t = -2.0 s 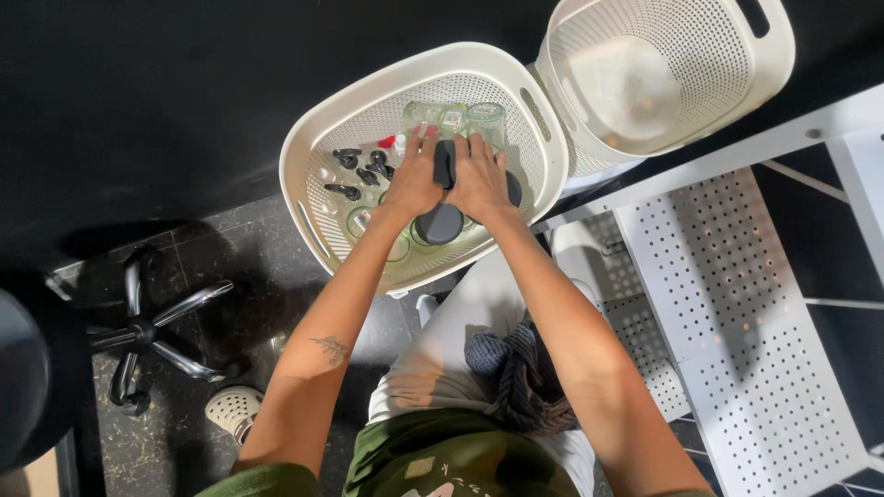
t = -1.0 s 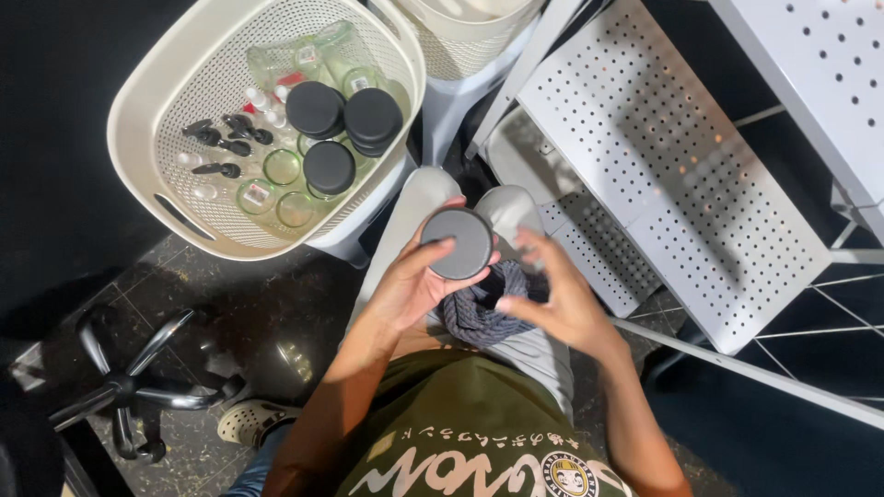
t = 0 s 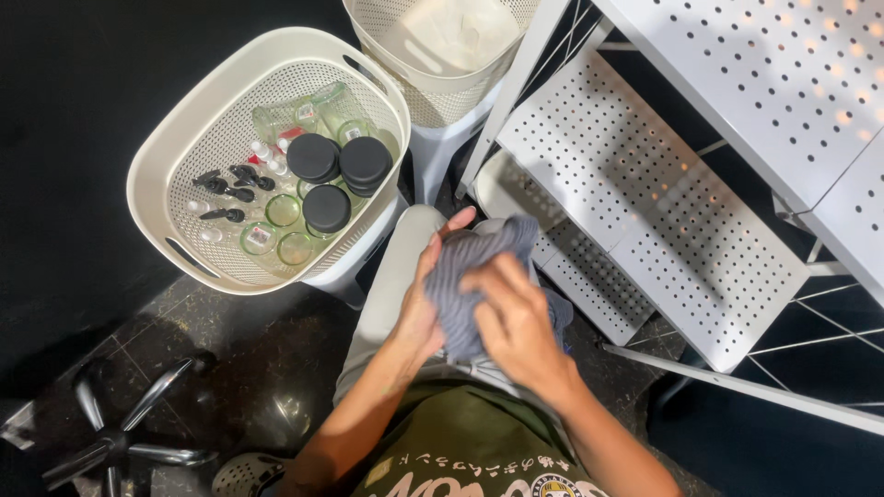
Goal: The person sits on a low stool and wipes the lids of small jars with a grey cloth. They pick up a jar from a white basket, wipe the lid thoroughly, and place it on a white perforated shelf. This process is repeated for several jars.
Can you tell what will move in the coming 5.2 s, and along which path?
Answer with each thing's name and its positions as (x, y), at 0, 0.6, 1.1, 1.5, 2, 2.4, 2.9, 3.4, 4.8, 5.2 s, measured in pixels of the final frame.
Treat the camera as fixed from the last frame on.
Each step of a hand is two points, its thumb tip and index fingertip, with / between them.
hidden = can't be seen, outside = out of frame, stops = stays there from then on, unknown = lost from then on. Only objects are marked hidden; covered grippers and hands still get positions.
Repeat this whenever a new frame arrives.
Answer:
round black jar lid: (459, 254) (447, 261) (478, 275) (479, 268) (470, 245) (474, 239) (469, 236) (481, 259) hidden (479, 247)
grey striped cloth: (483, 283) (497, 304) (512, 268) (513, 293) (510, 304) (494, 278) (507, 295) (511, 271) (524, 292) (524, 292)
left hand: (439, 245)/(469, 221) (425, 240)/(460, 217) (462, 251)/(490, 226) (468, 246)/(500, 225) (448, 225)/(483, 198) (453, 216)/(486, 191) (443, 217)/(476, 188) (460, 229)/(489, 208) (464, 232)/(497, 214) (455, 229)/(495, 208)
right hand: (484, 305)/(462, 298) (526, 297)/(510, 270) (533, 215)/(522, 205) (500, 238)/(495, 226) (476, 278)/(468, 265) (501, 263)/(533, 228) (466, 283)/(462, 261) (491, 239)/(518, 215) (471, 252)/(475, 242) (456, 270)/(459, 261)

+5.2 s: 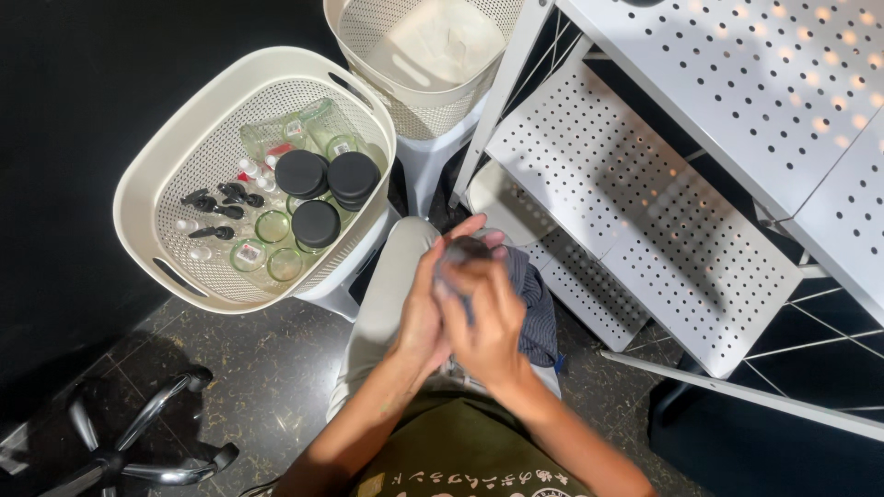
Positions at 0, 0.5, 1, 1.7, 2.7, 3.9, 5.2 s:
round black jar lid: (464, 265) (446, 271) (469, 277) (449, 278) hidden (490, 274) (496, 279)
grey striped cloth: (517, 304) (514, 306) (511, 302) (504, 308) (478, 279) (494, 309) (503, 310)
left hand: (439, 248)/(481, 225) (418, 243)/(465, 223) (456, 250)/(483, 256) (426, 255)/(479, 241) (482, 286)/(484, 262) (495, 284)/(499, 273) (503, 292)/(506, 273)
right hand: (441, 289)/(444, 280) (457, 311)/(457, 301) (436, 299)/(434, 284) (428, 336)/(434, 323) (470, 298)/(468, 281) (505, 257)/(490, 266) (519, 255)/(490, 262)

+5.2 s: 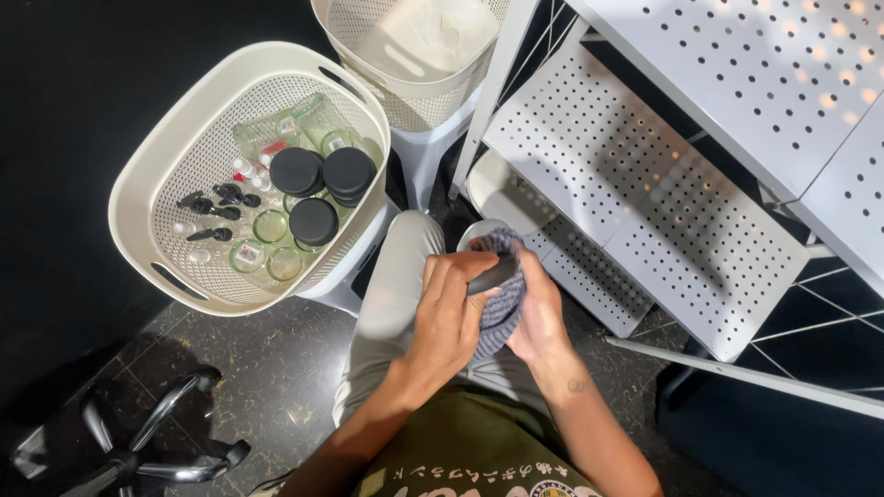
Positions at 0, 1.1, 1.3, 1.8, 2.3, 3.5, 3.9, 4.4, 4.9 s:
round black jar lid: (490, 273) (445, 293) (438, 289) (449, 278) (442, 281) (482, 264) (472, 265) (473, 268) (468, 261)
grey striped cloth: (500, 304) (522, 310) (505, 303) (485, 296) (494, 298) (496, 292) (485, 296) stops
left hand: (499, 287)/(501, 267) (422, 254)/(469, 242) (416, 248)/(468, 234) (442, 255)/(456, 228) (423, 254)/(456, 248) (489, 279)/(484, 263) (473, 278)/(479, 262) (473, 277)/(482, 261) (464, 272)/(465, 251)
right hand: (515, 247)/(486, 256) (437, 286)/(424, 242) (472, 278)/(462, 232) (496, 253)/(484, 212) (479, 262)/(472, 219) (534, 250)/(496, 240) (515, 244)/(475, 233) (503, 249)/(469, 240) (509, 244)/(474, 244)

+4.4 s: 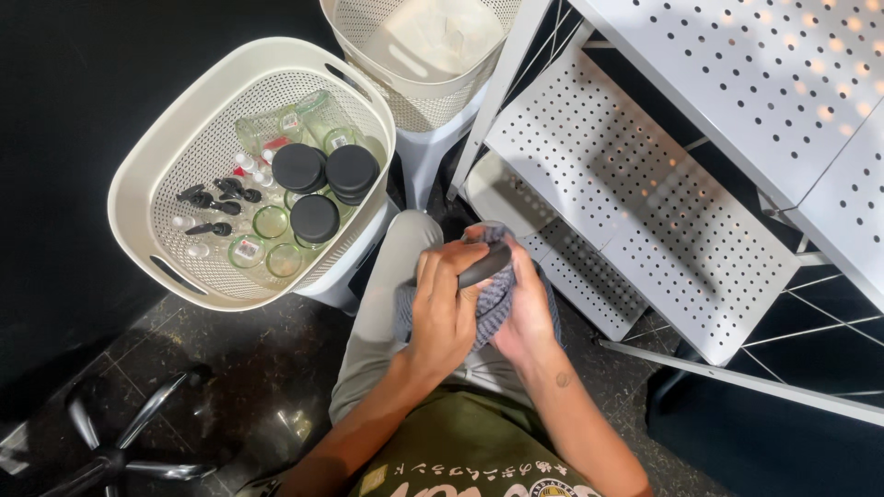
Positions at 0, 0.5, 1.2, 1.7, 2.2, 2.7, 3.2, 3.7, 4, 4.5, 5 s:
round black jar lid: (482, 265) (476, 259) (461, 264) (455, 274) (456, 269) (456, 260) (469, 269) (486, 267) stops
grey striped cloth: (492, 297) (491, 300) (521, 306) (519, 307) (507, 306) (515, 305) (510, 287) (496, 301) (500, 294) stops
left hand: (482, 275)/(490, 259) (472, 270)/(473, 249) (415, 242)/(462, 225) (433, 243)/(478, 227) (438, 241)/(459, 230) (433, 240)/(470, 231) (491, 273)/(488, 250) (496, 274)/(496, 259) stops
right hand: (508, 248)/(474, 239) (515, 244)/(480, 243) (426, 315)/(418, 263) (458, 289)/(457, 238) (496, 284)/(494, 228) (421, 323)/(413, 277) (540, 249)/(520, 224) (531, 254)/(492, 236) (528, 252)/(490, 233) (526, 249)/(485, 229) (522, 248)/(479, 235)

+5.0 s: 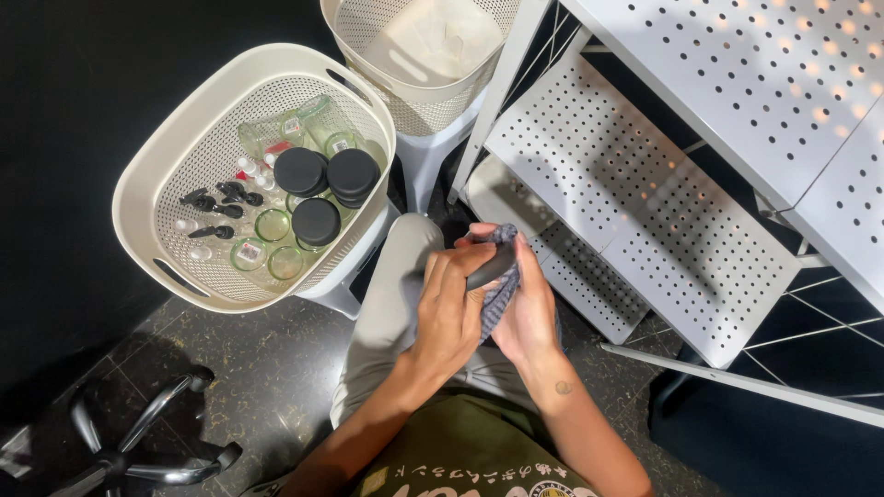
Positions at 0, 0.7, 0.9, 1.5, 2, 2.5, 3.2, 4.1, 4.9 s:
round black jar lid: (488, 266) (463, 261) (446, 279) (453, 272) (440, 277) (455, 277) (481, 266) (490, 271) (451, 281)
grey striped cloth: (499, 293) (522, 307) (502, 301) (495, 299) (510, 295) (495, 296) (496, 292) (494, 294) (526, 303)
left hand: (494, 279)/(496, 260) (435, 244)/(458, 222) (418, 237)/(460, 222) (422, 247)/(450, 229) (421, 246)/(461, 237) (470, 283)/(471, 267) (482, 274)/(485, 261) (491, 281)/(497, 267) (433, 237)/(476, 225)
right hand: (519, 249)/(477, 237) (445, 298)/(439, 250) (473, 262)/(470, 213) (506, 254)/(499, 210) (475, 266)/(473, 219) (503, 230)/(484, 204) (523, 250)/(486, 229) (509, 246)/(469, 240) (480, 253)/(479, 206)

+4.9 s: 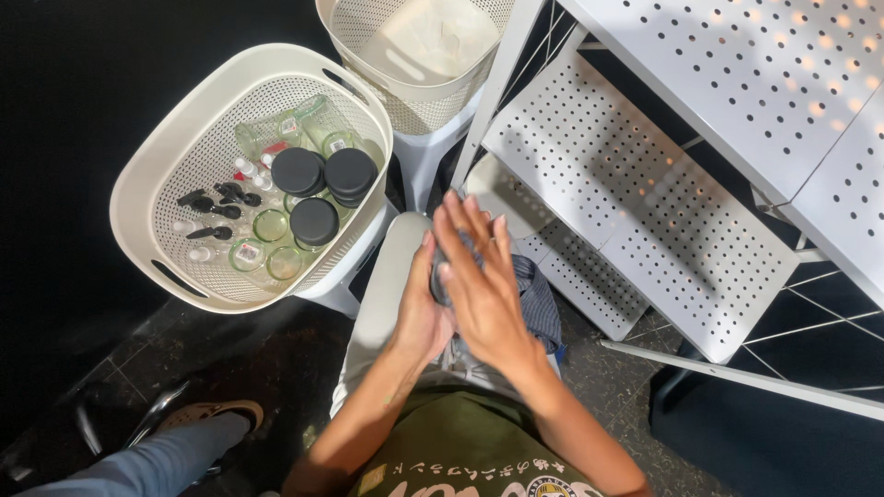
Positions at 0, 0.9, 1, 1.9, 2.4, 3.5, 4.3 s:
round black jar lid: (450, 277) hidden hidden (582, 194) outside outside outside
grey striped cloth: (525, 301) (508, 299) (513, 304) (503, 297) stops
left hand: (432, 234)/(474, 222) (440, 242)/(460, 243) (450, 242)/(471, 243) (590, 195)/(567, 167) (848, 5)/outside outside (778, 4)/outside
right hand: (478, 249)/(477, 203) (438, 282)/(423, 242) (458, 263)/(440, 225) (605, 216)/(614, 174) outside outside outside

